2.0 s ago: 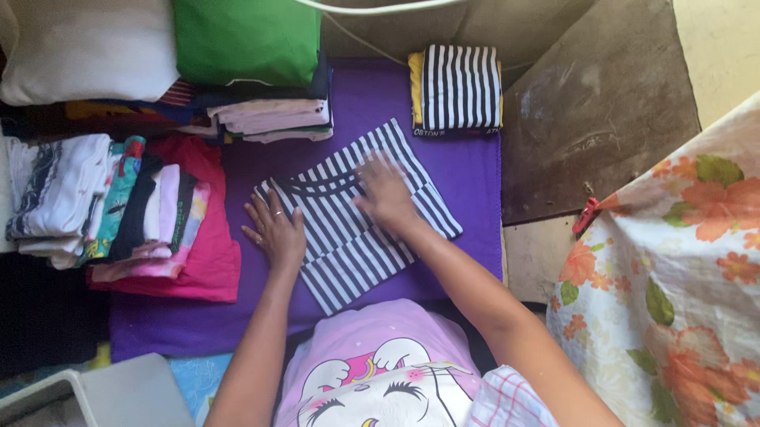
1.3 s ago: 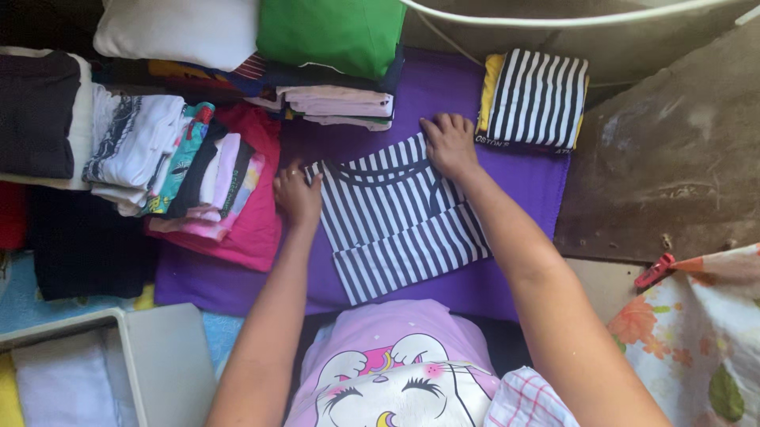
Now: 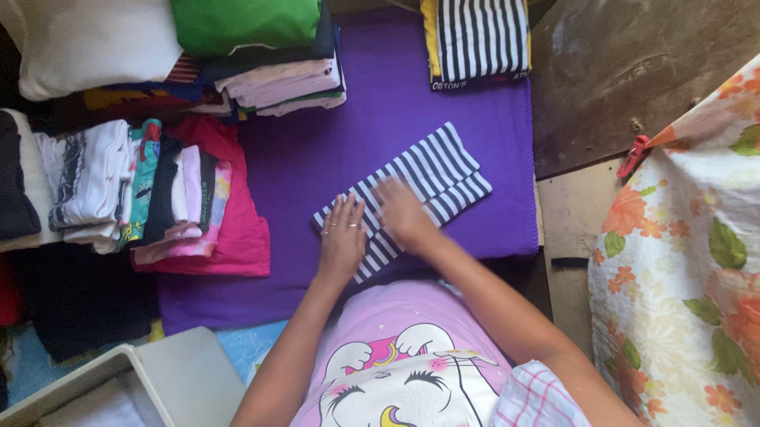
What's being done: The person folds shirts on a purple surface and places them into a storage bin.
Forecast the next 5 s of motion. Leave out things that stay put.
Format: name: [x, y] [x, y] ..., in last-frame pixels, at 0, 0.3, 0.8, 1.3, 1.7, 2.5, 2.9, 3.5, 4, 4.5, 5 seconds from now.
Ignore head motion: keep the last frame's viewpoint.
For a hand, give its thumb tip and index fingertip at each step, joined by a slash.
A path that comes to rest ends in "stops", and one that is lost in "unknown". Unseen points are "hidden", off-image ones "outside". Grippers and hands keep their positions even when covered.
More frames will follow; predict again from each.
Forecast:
navy and white striped shirt: [404, 202] [402, 197] [406, 202] [405, 199] [394, 211] [417, 194] [418, 190] [393, 195] [428, 211] [397, 198] [382, 183]
left hand: [362, 229]/[357, 207] [373, 228]/[353, 198] [338, 227]/[318, 211] [331, 213]/[326, 208] [357, 178]/[369, 194] [398, 180]/[395, 184] [395, 172]/[392, 178] [360, 207]/[373, 199] [344, 186]/[359, 184] [339, 218]/[342, 219] [317, 202]/[320, 194]
right hand: [389, 206]/[390, 184] [394, 185]/[407, 145] [381, 213]/[388, 169] [364, 272]/[352, 235] [360, 267]/[352, 249] [438, 195]/[469, 178] [370, 218]/[391, 181] [397, 223]/[395, 189] [365, 253]/[371, 237] [440, 161]/[457, 143] [430, 147]/[454, 140]

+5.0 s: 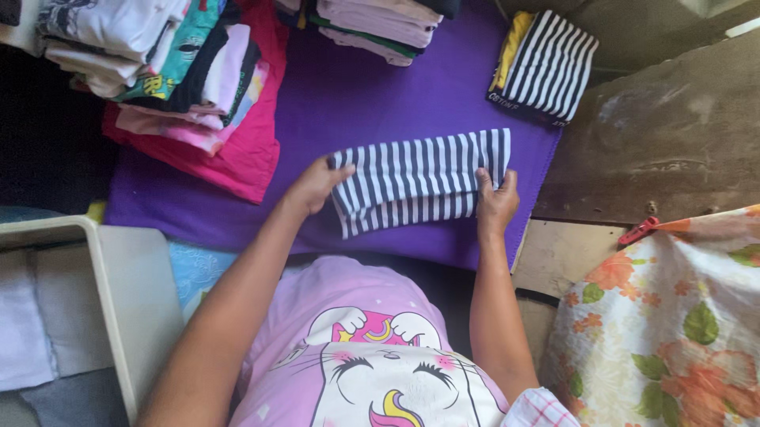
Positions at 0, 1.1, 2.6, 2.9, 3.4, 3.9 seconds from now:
navy and white striped shirt: [420, 181] [395, 179] [373, 167] [375, 174] [392, 177] [406, 177]
left hand: [351, 168]/[354, 162] [325, 174]/[315, 150] [434, 160]/[448, 131] [441, 161]/[442, 132] [461, 193]/[445, 165] [418, 175]/[420, 177]
right hand: [478, 171]/[498, 176] [469, 194]/[483, 191] [412, 202]/[433, 175] [451, 194]/[455, 182] [450, 185]/[454, 178] [407, 198]/[419, 184]

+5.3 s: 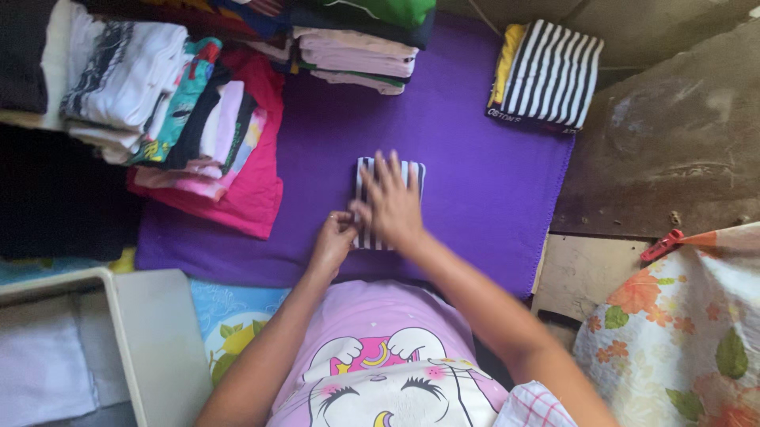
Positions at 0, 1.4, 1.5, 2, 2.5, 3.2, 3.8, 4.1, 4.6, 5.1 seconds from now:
navy and white striped shirt: [389, 202] [391, 204] [391, 206] [392, 208] [393, 204] [397, 207] [401, 207] [404, 213] [385, 190] [383, 191]
left hand: [359, 226]/[353, 218] [355, 210]/[353, 210] [353, 210]/[353, 210] [356, 213]/[356, 216] [355, 200]/[347, 185] [382, 208]/[363, 180] [382, 230]/[360, 202] [387, 228]/[363, 214] [369, 220]/[353, 209] [407, 253]/[402, 248]
right hand: [353, 204]/[366, 166] [370, 237]/[373, 219] [360, 254]/[364, 223] [371, 251]/[367, 224] [373, 248]/[365, 229] [396, 202]/[409, 173] [369, 187]/[362, 166] [370, 182]/[378, 158] [401, 179]/[401, 148] [448, 167]/[438, 167]

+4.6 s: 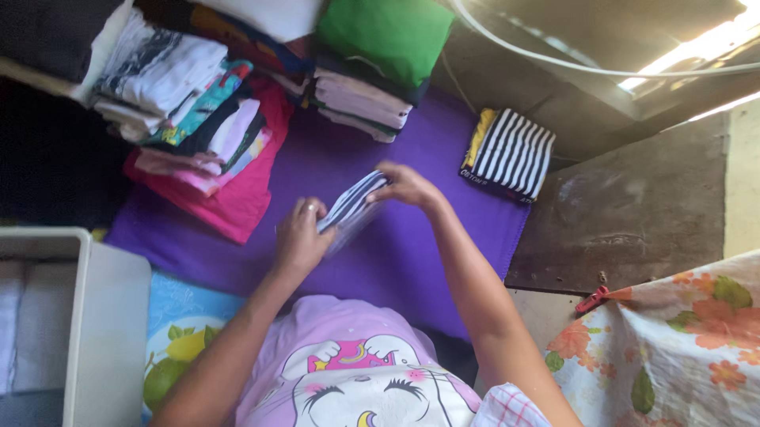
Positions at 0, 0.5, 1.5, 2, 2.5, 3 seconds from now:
navy and white striped shirt: [354, 206] [346, 211] [346, 200] [277, 197] outside outside
left hand: [335, 229]/[322, 216] [363, 269]/[359, 264] [334, 217]/[317, 191] [278, 236]/[264, 217] outside outside
right hand: [369, 200]/[372, 176] [407, 204]/[398, 202] [370, 216]/[385, 209] [320, 185]/[325, 157] outside outside

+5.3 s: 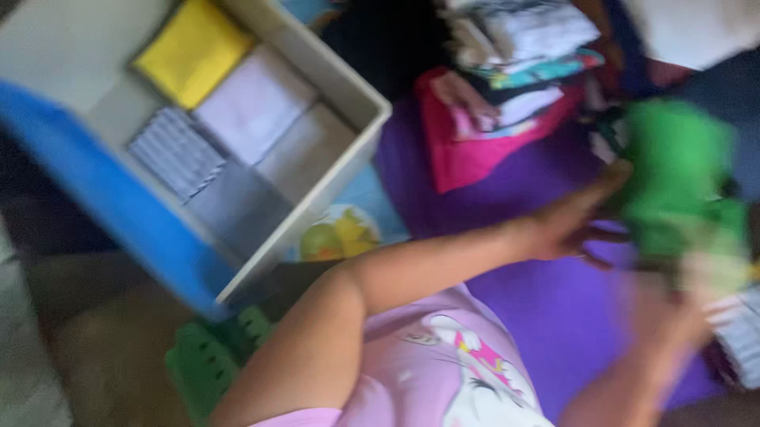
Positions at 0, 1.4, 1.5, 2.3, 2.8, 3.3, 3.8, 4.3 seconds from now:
green basketball jersey: [679, 184] [541, 302] [536, 301] [523, 293] [500, 290] [531, 286] [535, 279] [527, 284]
left hand: [621, 191]/[629, 195] [552, 324]/[599, 317] [538, 310]/[579, 301] [535, 276]/[552, 286] [538, 220]/[530, 194] [563, 207]/[562, 181] [513, 235]/[524, 216] [476, 246]/[465, 230]
right hand: [638, 271]/[664, 258] [570, 350]/[606, 360] [568, 352]/[595, 359] [525, 396]/[515, 390] [600, 370]/[600, 377] [646, 363]/[660, 373] [595, 357]/[629, 362] [547, 380]/[579, 394]

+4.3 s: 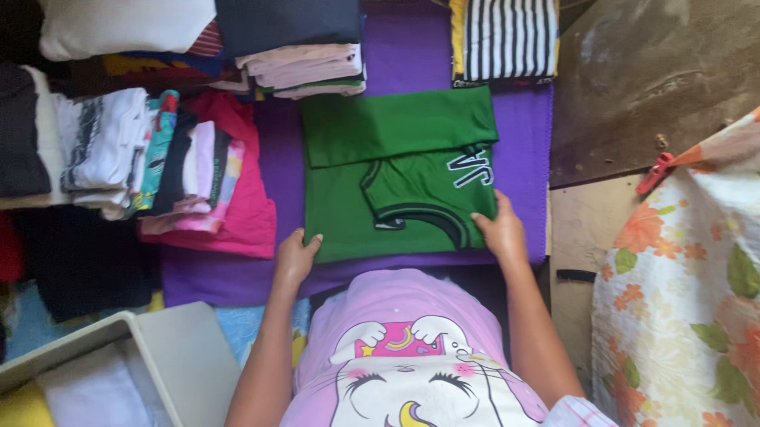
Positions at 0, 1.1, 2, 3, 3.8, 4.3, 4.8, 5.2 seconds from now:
green basketball jersey: [400, 176] [398, 190] [400, 182] [405, 165] [398, 171] [395, 163] [390, 163] [387, 161]
left hand: [321, 236]/[306, 238] [305, 231]/[295, 237] [385, 205]/[388, 198] [320, 203]/[292, 188] [389, 192]/[390, 169] [363, 118]/[338, 96] [318, 110]/[290, 97] [297, 99]/[291, 91]
right hand: [474, 216]/[499, 189] [488, 215]/[501, 215] [485, 168]/[489, 164] [497, 176]/[512, 171] [457, 184]/[466, 164] [421, 131]/[443, 98] [454, 82]/[449, 45] [455, 59]/[450, 52]

